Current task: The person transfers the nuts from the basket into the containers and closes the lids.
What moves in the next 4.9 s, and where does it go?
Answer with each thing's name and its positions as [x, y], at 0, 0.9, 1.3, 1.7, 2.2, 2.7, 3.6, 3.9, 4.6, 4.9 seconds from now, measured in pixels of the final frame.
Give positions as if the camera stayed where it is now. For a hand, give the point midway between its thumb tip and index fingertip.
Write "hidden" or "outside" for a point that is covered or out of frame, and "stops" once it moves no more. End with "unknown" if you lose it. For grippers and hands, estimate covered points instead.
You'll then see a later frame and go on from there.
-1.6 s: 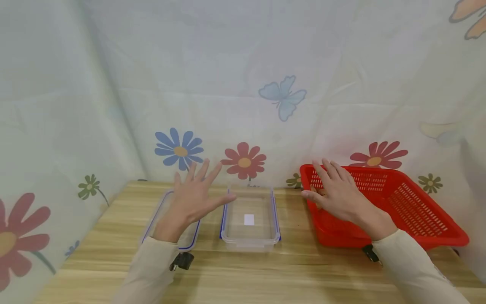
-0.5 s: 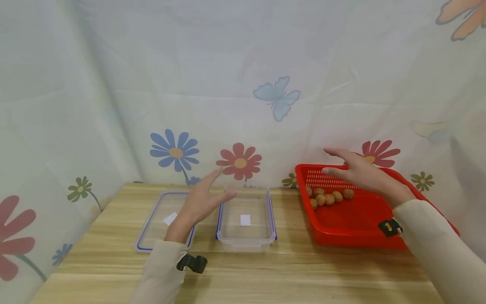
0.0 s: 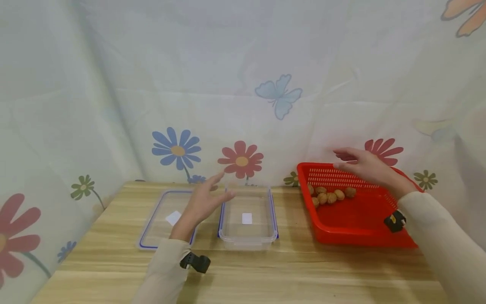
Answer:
walnut: [350, 193] [350, 193] [350, 193] [350, 193] [350, 193] [352, 197] [328, 167] [313, 164] [276, 178] [261, 189]
left hand: [225, 182] [221, 190] [222, 195] stops
right hand: [326, 160] [334, 168] [336, 175] [339, 182] [340, 190] [341, 193] [319, 167] [306, 162] [273, 176] [258, 186]

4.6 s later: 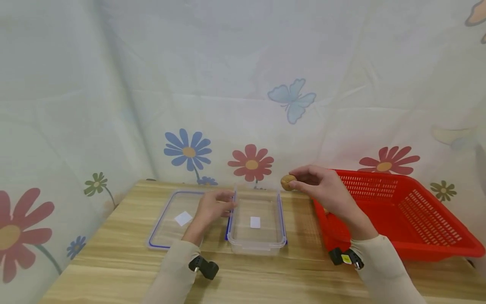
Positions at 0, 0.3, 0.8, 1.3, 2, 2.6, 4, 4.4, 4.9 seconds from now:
walnut: [288, 182] [272, 193] [255, 209] [245, 224] [237, 233] [239, 236] stops
right hand: [284, 180] [268, 190] [252, 205] [239, 220] [233, 230] [235, 231] [288, 178] [308, 170] [325, 172]

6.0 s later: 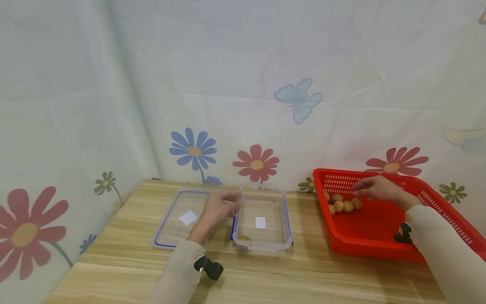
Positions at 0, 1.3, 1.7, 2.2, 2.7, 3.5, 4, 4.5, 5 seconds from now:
walnut: [357, 203] [358, 201] [352, 185] [329, 174] [303, 183] [270, 210] [260, 226] [259, 236] [258, 237]
right hand: [346, 191] [347, 197] [340, 183] [319, 172] [296, 181] [265, 207] [255, 222] [253, 231] [253, 233]

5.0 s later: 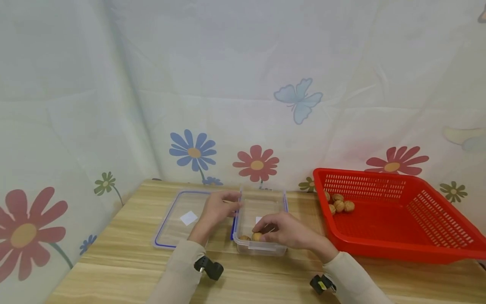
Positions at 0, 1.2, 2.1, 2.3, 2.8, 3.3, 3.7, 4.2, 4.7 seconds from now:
right hand: [253, 233] [253, 231] [263, 213] [268, 207] [285, 189] [306, 176] [317, 173] [328, 176] [336, 187]

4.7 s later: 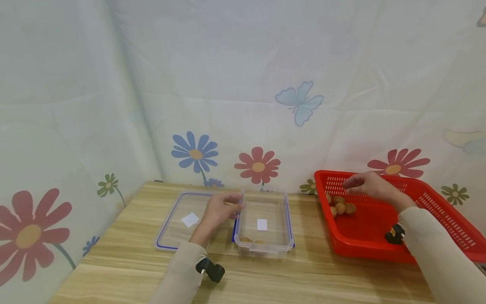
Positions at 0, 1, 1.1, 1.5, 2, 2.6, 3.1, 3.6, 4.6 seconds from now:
walnut: [350, 209] [350, 209] [349, 210] [350, 212] [350, 207] [342, 192] [329, 183] [317, 183] [289, 205]
right hand: [337, 189] [338, 205] [339, 207] [340, 210] [339, 206] [332, 191] [322, 182] [311, 183] [284, 204]

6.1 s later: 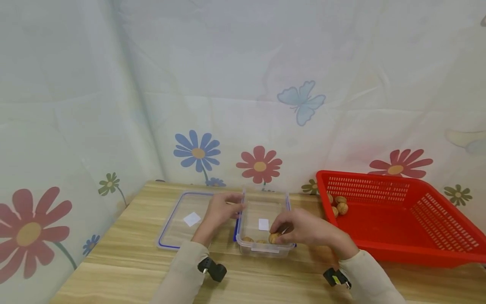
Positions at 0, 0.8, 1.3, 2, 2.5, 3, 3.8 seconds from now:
right hand: [268, 236] [266, 238] [267, 235] [284, 209] [301, 194] [319, 185] [328, 190]

